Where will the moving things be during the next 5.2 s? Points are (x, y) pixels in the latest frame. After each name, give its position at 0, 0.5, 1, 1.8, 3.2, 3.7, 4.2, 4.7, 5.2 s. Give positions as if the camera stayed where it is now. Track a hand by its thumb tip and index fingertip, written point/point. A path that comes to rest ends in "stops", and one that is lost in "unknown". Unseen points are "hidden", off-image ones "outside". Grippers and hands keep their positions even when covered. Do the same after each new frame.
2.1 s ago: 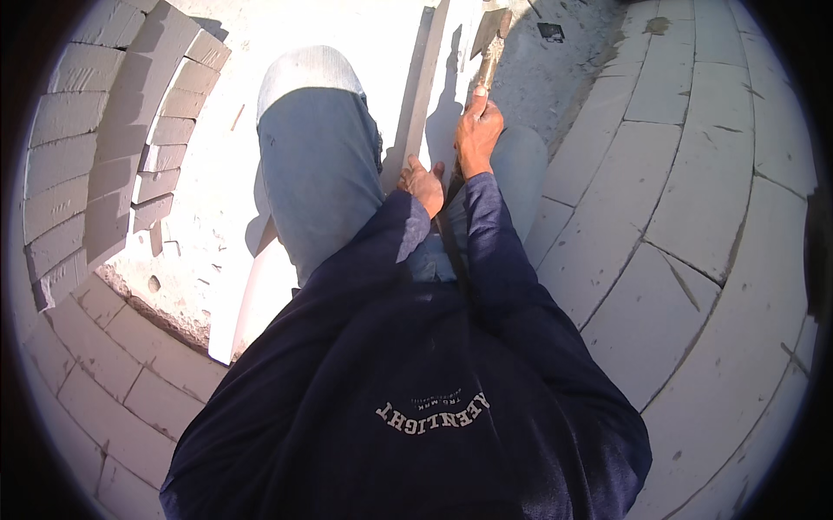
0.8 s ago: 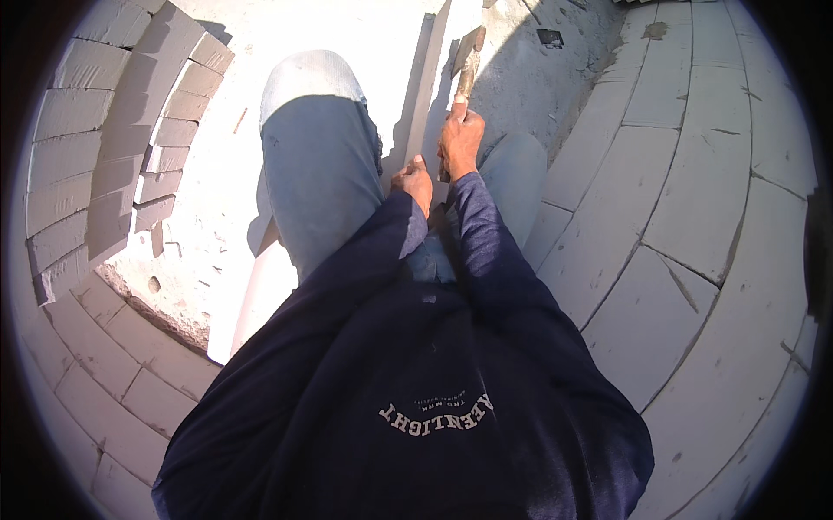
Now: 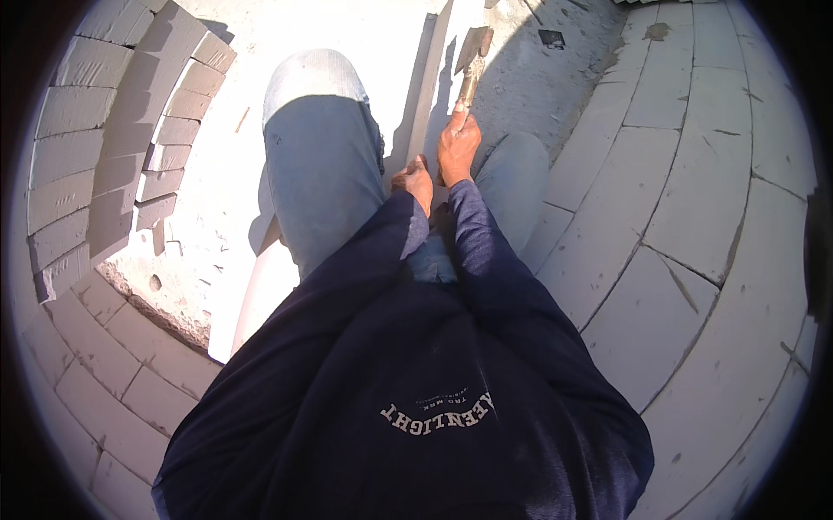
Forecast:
hatchet with wooden handle: (469, 86) (479, 89) (476, 91) (499, 80) (476, 83) (473, 90) (487, 92) (475, 96) (478, 97)
right hand: (465, 103)/(454, 125) (472, 110)/(466, 127) (471, 110)/(459, 133) (482, 105)/(468, 119) (460, 106)/(451, 127) (461, 112)/(452, 127) (476, 115)/(465, 131) stops

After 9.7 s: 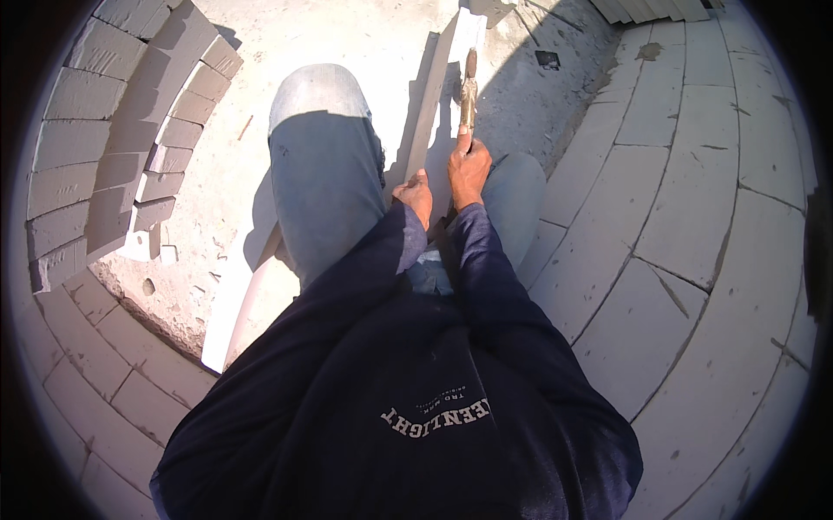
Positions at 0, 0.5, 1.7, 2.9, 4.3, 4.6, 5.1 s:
hatchet with wooden handle: (467, 107) (480, 105) (484, 117) (478, 113) (455, 123) (491, 114) (475, 108)
right hand: (464, 125)/(459, 149) (475, 127)/(461, 150) (472, 139)/(458, 160) (471, 132)/(459, 156) (453, 138)/(440, 158) (481, 136)/(456, 155) (465, 129)/(451, 148)

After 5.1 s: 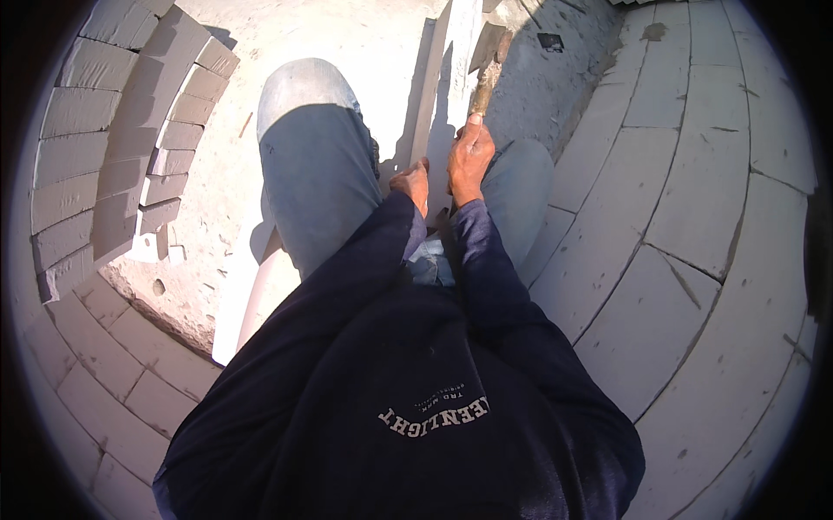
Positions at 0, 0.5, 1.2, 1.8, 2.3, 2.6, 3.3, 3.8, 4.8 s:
hatchet with wooden handle: (483, 95) (501, 98) (503, 127) (505, 131) (510, 136) (509, 127) (524, 128) (517, 142) (515, 141)
white aerated concrete block: (448, 91) (451, 91) (451, 101) (431, 120) (431, 86) (433, 98) (436, 95) (440, 91) (450, 83)
left hand: (423, 160)/(425, 167) (439, 168)/(419, 165) (452, 207)/(409, 174) (415, 136)/(403, 136) (376, 94)/(402, 107) (386, 123)/(406, 130) (396, 134)/(406, 142) (403, 110)/(411, 115) (447, 183)/(412, 149)
right hand: (473, 117)/(459, 136) (482, 115)/(473, 138) (490, 132)/(481, 156) (502, 128)/(486, 149) (507, 131)/(488, 138) (499, 130)/(480, 138) (517, 136)/(495, 131) (506, 144)/(491, 139) (492, 150)/(490, 154)

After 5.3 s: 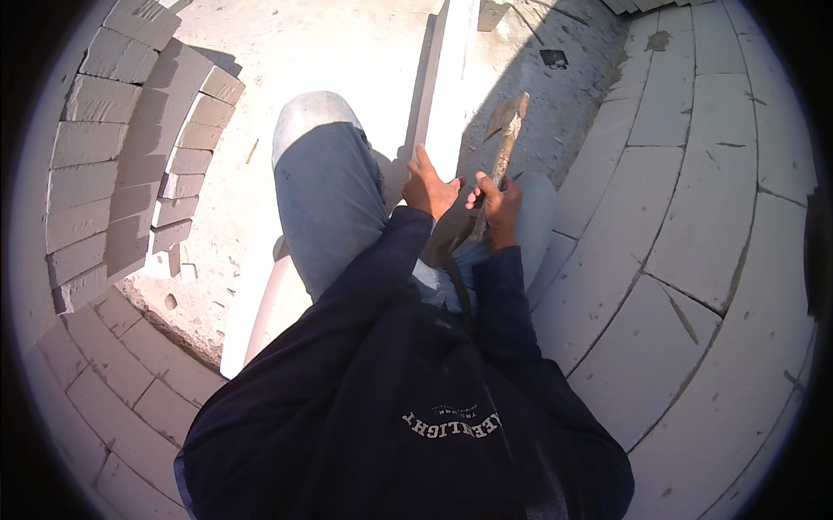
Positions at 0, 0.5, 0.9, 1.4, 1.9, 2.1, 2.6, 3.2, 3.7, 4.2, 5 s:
hatchet with wooden handle: (505, 151) (493, 103) (495, 84) (474, 86) (469, 92) (489, 84) (483, 81) (469, 89) (452, 92) (465, 96) (491, 98)
white aerated concrete block: (449, 88) (447, 97) (449, 102) (445, 100) (443, 102) (444, 102) (446, 101) (446, 100) (436, 101) (445, 103) (446, 103)
left hand: (453, 181)/(415, 148) (445, 185)/(412, 163) (436, 183)/(412, 165) (428, 175)/(414, 165) (428, 175)/(413, 165) (428, 177)/(413, 166) (426, 176)/(415, 167) (428, 179)/(416, 169) (411, 173)/(415, 166) (429, 176)/(418, 168) (430, 175)/(418, 169)
right hand: (481, 172)/(482, 180) (494, 126)/(478, 152) (484, 113)/(466, 135) (476, 110)/(459, 139) (474, 112)/(461, 140) (479, 112)/(462, 133) (472, 109)/(456, 134) (465, 116)/(452, 139) (455, 118)/(442, 139) (456, 123)/(447, 145) (486, 120)/(461, 144)

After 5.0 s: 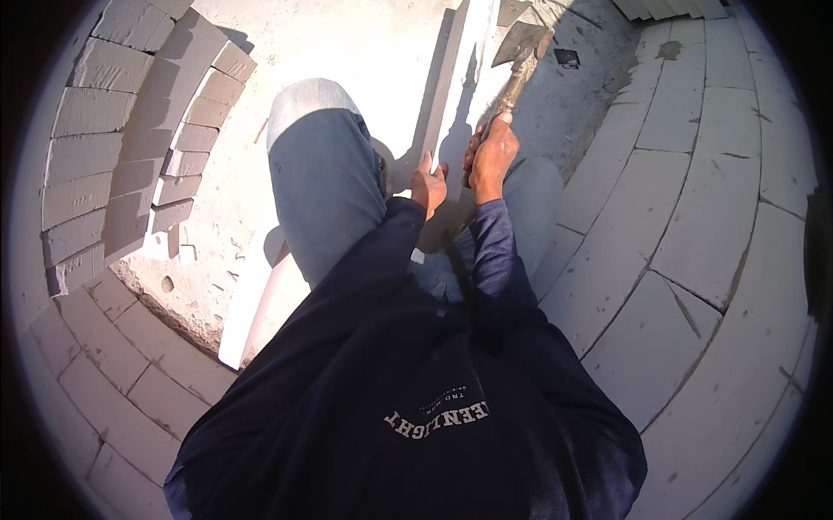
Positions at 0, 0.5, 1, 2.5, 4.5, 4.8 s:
hatchet with wooden handle: (513, 91) (506, 83) (509, 81) (508, 84) (497, 82) (485, 85)
right hand: (507, 112)/(480, 134) (498, 108)/(476, 130) (502, 107)/(479, 130) (497, 111)/(479, 133) (484, 107)/(467, 129) (483, 106)/(468, 130)

